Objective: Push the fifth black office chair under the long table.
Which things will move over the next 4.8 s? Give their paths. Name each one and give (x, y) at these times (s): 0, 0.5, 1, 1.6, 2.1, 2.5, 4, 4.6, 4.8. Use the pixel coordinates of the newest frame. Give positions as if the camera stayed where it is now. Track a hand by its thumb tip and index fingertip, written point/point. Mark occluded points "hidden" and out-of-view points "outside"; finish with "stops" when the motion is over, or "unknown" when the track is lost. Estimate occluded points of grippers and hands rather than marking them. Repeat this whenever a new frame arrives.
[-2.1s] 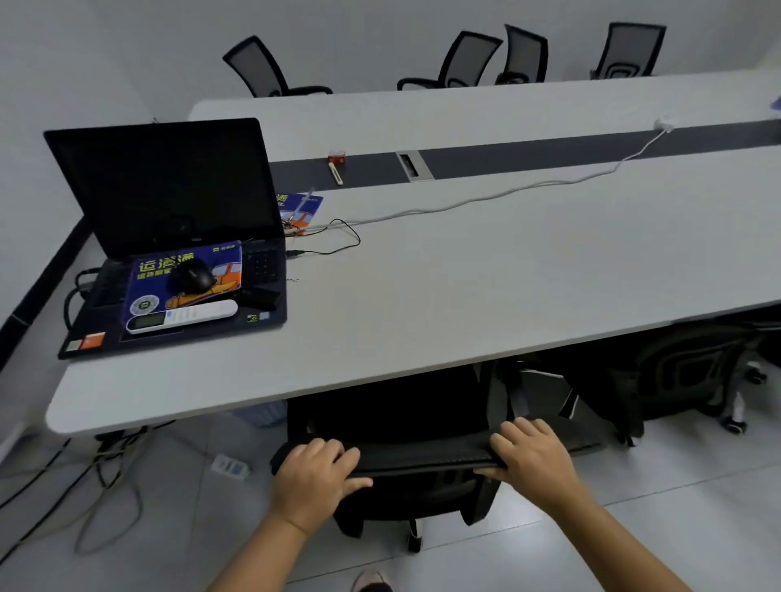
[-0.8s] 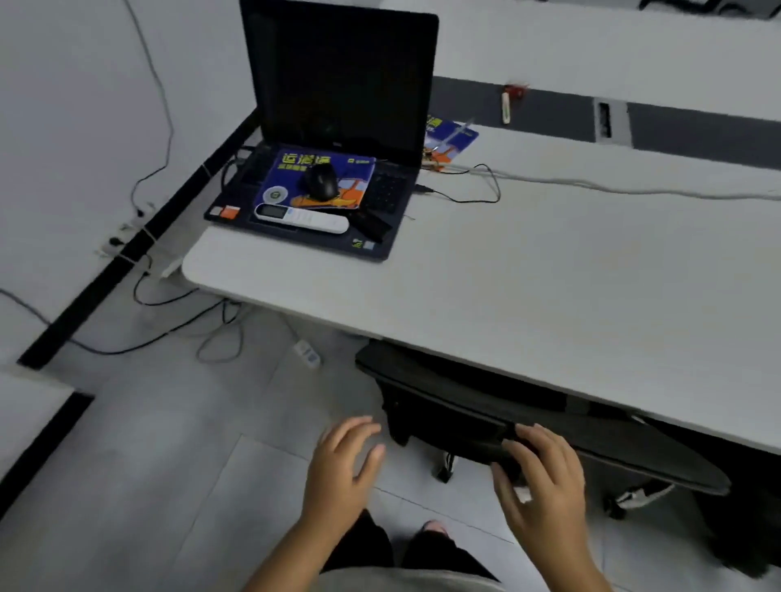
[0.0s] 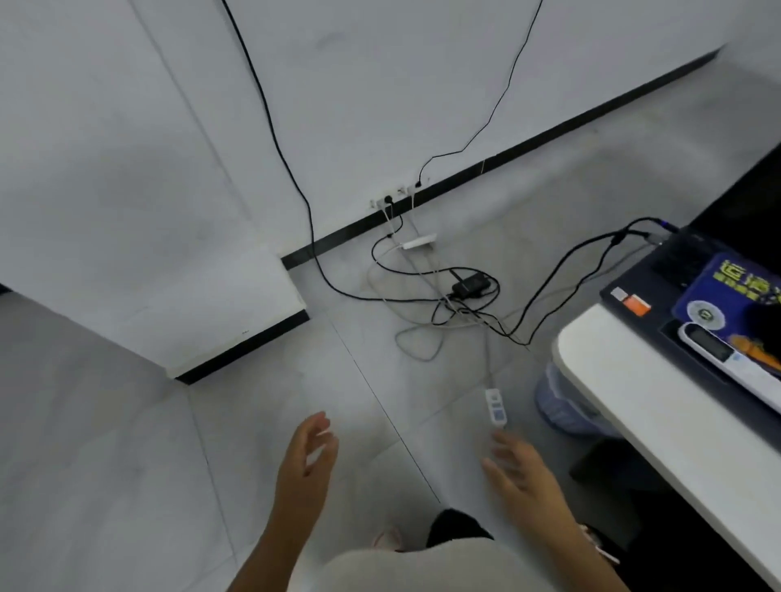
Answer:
left hand: (334, 439)/(331, 414) (357, 224)/(354, 217) (424, 125)/(426, 124) (520, 78)/(526, 70) (611, 15)/(617, 6) outside outside outside outside
right hand: (479, 467)/(483, 443) (470, 233)/(475, 224) (505, 139)/(511, 142) (584, 117)/(583, 112) (661, 40)/(668, 35) outside outside outside outside

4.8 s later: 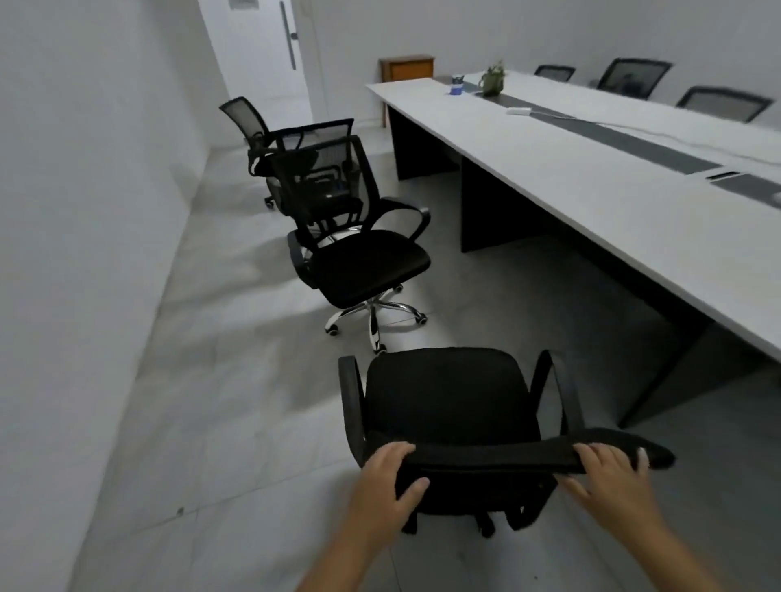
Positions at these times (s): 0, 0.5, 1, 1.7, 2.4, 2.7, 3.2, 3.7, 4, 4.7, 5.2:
black mesh office chair with black base: (458, 427) (447, 440) (453, 406) (501, 342) (552, 322) (547, 317) (538, 308) (547, 295) (556, 294) (579, 291) (538, 261)
left hand: (432, 473)/(416, 434) (356, 417)/(357, 431) (379, 389)/(382, 372) (464, 269)/(453, 289) (507, 228)/(499, 240) (501, 227)/(498, 231) (496, 227)/(490, 231) (514, 217)/(507, 220) (529, 210)/(523, 217) (564, 205)/(556, 211) (554, 193)/(559, 189)
right hand: (555, 462)/(566, 432) (461, 479)/(492, 490) (467, 407)/(497, 438) (522, 299)/(544, 331) (542, 260)/(557, 282) (535, 258)/(550, 274) (533, 256)/(551, 272) (549, 243)/(563, 270) (559, 238)/(571, 265) (599, 231)/(612, 259) (583, 203)/(584, 221)

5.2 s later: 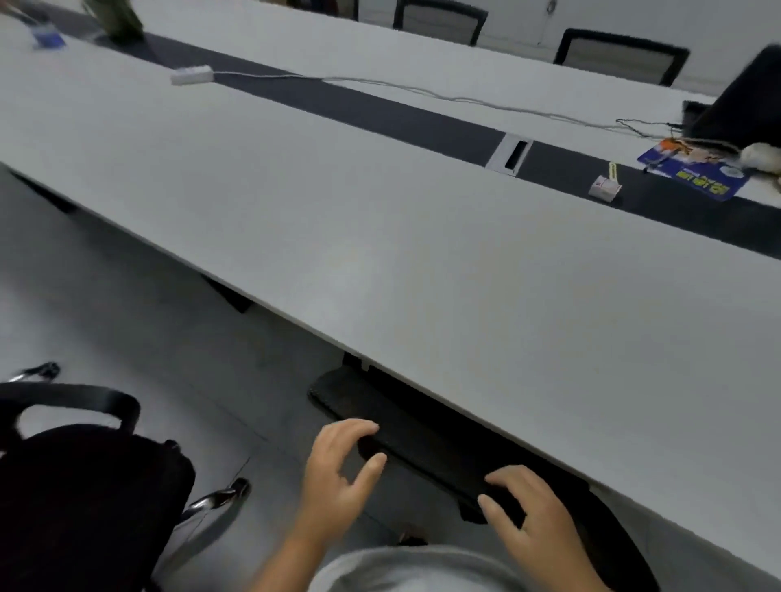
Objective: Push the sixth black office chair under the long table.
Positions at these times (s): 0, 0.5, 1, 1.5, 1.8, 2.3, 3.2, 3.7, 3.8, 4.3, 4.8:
black mesh office chair with chrome base: (85, 494) (85, 494) (85, 494) (85, 494) (85, 494) (85, 494) (85, 494) (14, 581) (4, 580) outside outside
left hand: (385, 456)/(388, 429) outside unknown
right hand: (478, 495)/(477, 482) outside outside unknown

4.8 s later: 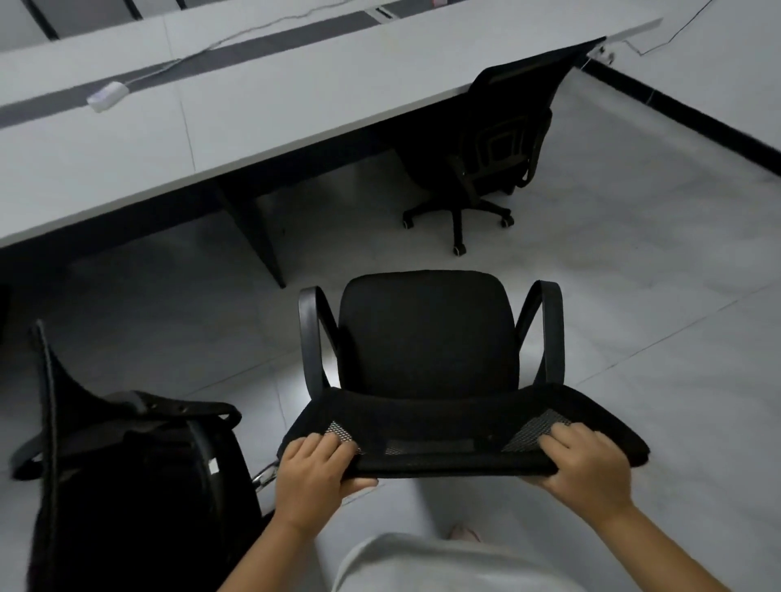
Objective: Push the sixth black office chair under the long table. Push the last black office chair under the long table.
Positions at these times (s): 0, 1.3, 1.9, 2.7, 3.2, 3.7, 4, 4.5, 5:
black mesh office chair with chrome base: (437, 372) (347, 259) (352, 260) (358, 239) (351, 217) (351, 210) (347, 209) (263, 265) (263, 265)
left hand: (378, 460)/(348, 448) (282, 221)/(263, 237) (273, 220)/(255, 227) (295, 174)/(276, 183) (301, 141)/(284, 154) (297, 125)/(283, 139) (302, 133)/(295, 149) (278, 196)/(272, 180) (322, 279)/(308, 281)
right hand: (512, 447)/(545, 454) (359, 205)/(394, 216) (349, 207)/(386, 220) (361, 157)/(390, 168) (362, 125)/(388, 133) (356, 111)/(381, 121) (356, 110)/(379, 126) (317, 141)/(321, 157) (301, 215)/(290, 237)

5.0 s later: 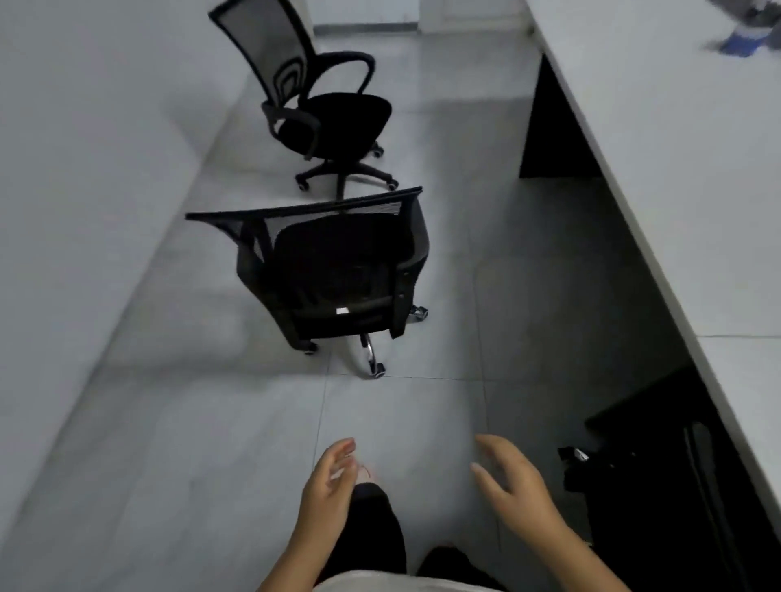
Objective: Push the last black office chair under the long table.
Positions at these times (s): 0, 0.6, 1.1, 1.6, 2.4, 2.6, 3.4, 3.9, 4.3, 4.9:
black mesh office chair with chrome base and white sticker: (342, 269) (342, 269) (342, 269) (327, 256) (305, 239) (320, 226) (375, 194) (436, 190) (498, 199) (579, 186)
left hand: (357, 462)/(358, 441) (112, 459)/(109, 445) (181, 309)/(180, 299) (235, 221)/(239, 231) (201, 152)/(216, 164) (230, 155)/(236, 163) (333, 107)/(344, 117) (415, 115)/(421, 126) (475, 140)/(477, 141) (594, 131)/(585, 133)
right hand: (458, 474)/(461, 444) (229, 411)/(238, 392) (294, 296)/(312, 285) (297, 193)/(337, 215) (218, 188)/(244, 226) (251, 182)/(276, 219) (328, 156)/(342, 192) (413, 164)/(416, 201) (501, 194)/(512, 229) (618, 193)/(626, 225)

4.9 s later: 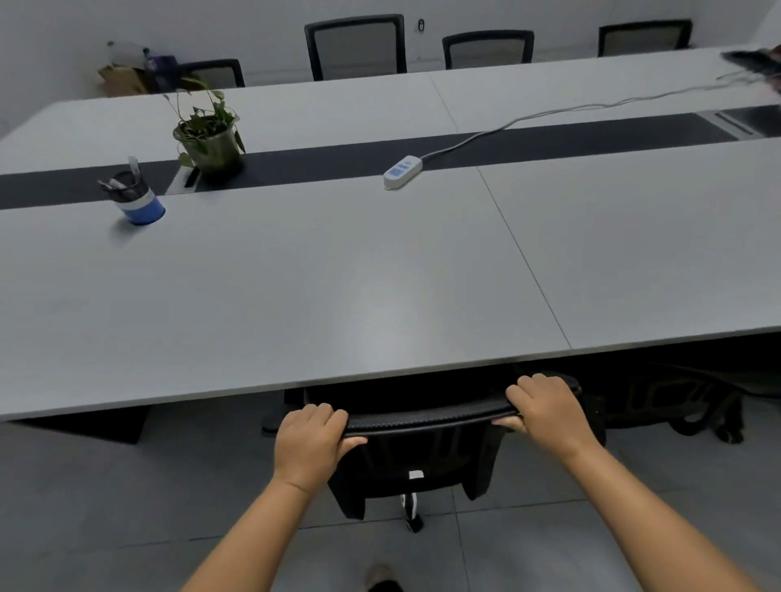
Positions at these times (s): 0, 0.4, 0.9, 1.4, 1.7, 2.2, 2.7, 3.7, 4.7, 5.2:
black mesh office chair with chrome base and white sticker: (415, 437) (420, 422) (329, 469) stops
left hand: (367, 417)/(333, 421) (371, 399)/(343, 400) (326, 465)/(320, 444) outside unknown
right hand: (488, 404)/(520, 400) (485, 386)/(519, 379) (398, 461)/(388, 445) outside unknown

